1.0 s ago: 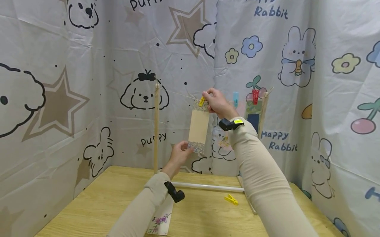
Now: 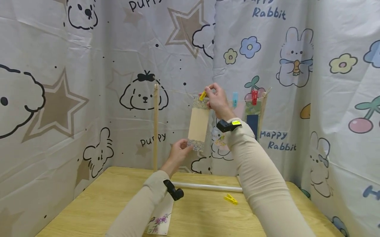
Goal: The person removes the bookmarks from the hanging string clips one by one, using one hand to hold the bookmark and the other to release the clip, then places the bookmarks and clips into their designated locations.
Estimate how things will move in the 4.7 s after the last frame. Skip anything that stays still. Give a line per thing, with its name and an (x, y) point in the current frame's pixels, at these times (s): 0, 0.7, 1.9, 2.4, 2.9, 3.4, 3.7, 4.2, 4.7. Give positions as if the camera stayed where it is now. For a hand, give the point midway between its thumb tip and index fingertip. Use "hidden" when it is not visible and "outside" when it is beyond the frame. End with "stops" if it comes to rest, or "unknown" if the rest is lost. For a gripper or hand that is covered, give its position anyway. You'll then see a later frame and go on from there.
beige bookmark with patterned ends: (198, 124) (198, 123) (198, 125) (197, 125) (196, 126) (195, 127) (194, 128) (193, 129) (193, 131)
yellow clothespin: (202, 96) (205, 90) (207, 96) (207, 99) (205, 101) (205, 103) (206, 105) (207, 108) (208, 111)
left hand: (192, 143) (191, 144) (191, 144) (190, 145) (189, 146) (188, 146) (188, 147) (186, 149) (186, 151)
right hand: (205, 90) (206, 83) (208, 87) (207, 90) (205, 92) (205, 94) (206, 96) (207, 99) (207, 103)

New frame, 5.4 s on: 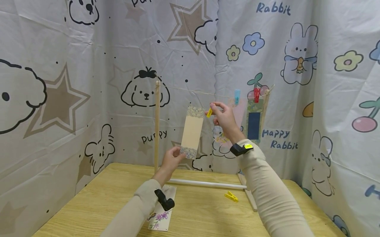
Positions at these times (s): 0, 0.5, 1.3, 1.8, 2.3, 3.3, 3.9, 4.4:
beige bookmark with patterned ends: (192, 132) (192, 134) (190, 139) (188, 141) (186, 143) (186, 149) (185, 153) (184, 155)
yellow clothespin: (210, 113) (210, 115) (211, 121) (211, 124) (210, 127) (209, 134) (210, 138) (210, 140)
left hand: (185, 151) (185, 153) (184, 157) (180, 159) (179, 161) (179, 169) (178, 172) (178, 175)
right hand: (209, 104) (210, 107) (210, 112) (210, 115) (208, 120) (207, 126) (208, 129) (208, 132)

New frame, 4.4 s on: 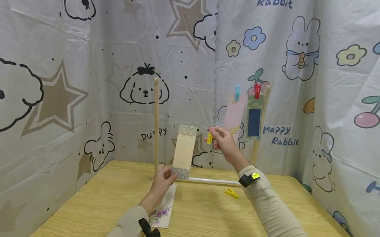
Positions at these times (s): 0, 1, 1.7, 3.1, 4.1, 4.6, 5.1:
beige bookmark with patterned ends: (184, 152) (181, 156) (180, 160) (175, 163) (172, 165) (172, 166) (171, 168)
yellow clothespin: (210, 138) (212, 141) (216, 148) (224, 157) (225, 164) (230, 171) (233, 175)
left hand: (177, 172) (175, 176) (174, 180) (168, 181) (165, 184) (165, 185) (163, 186)
right hand: (208, 129) (210, 133) (215, 139) (223, 148) (223, 155) (228, 162) (230, 166)

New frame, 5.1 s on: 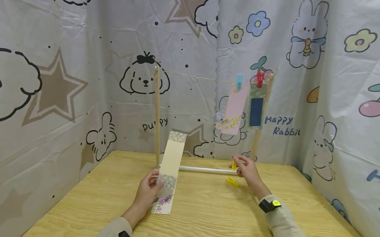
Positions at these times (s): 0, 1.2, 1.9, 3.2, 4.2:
beige bookmark with patterned ends: (172, 159) (168, 166) (168, 169) (170, 173) (170, 179)
yellow clothespin: (234, 166) (242, 174) stops
left hand: (164, 176) (158, 183) (159, 186) (160, 189) (158, 194)
right hand: (231, 156) (238, 164) (238, 168) (236, 172) (237, 172)

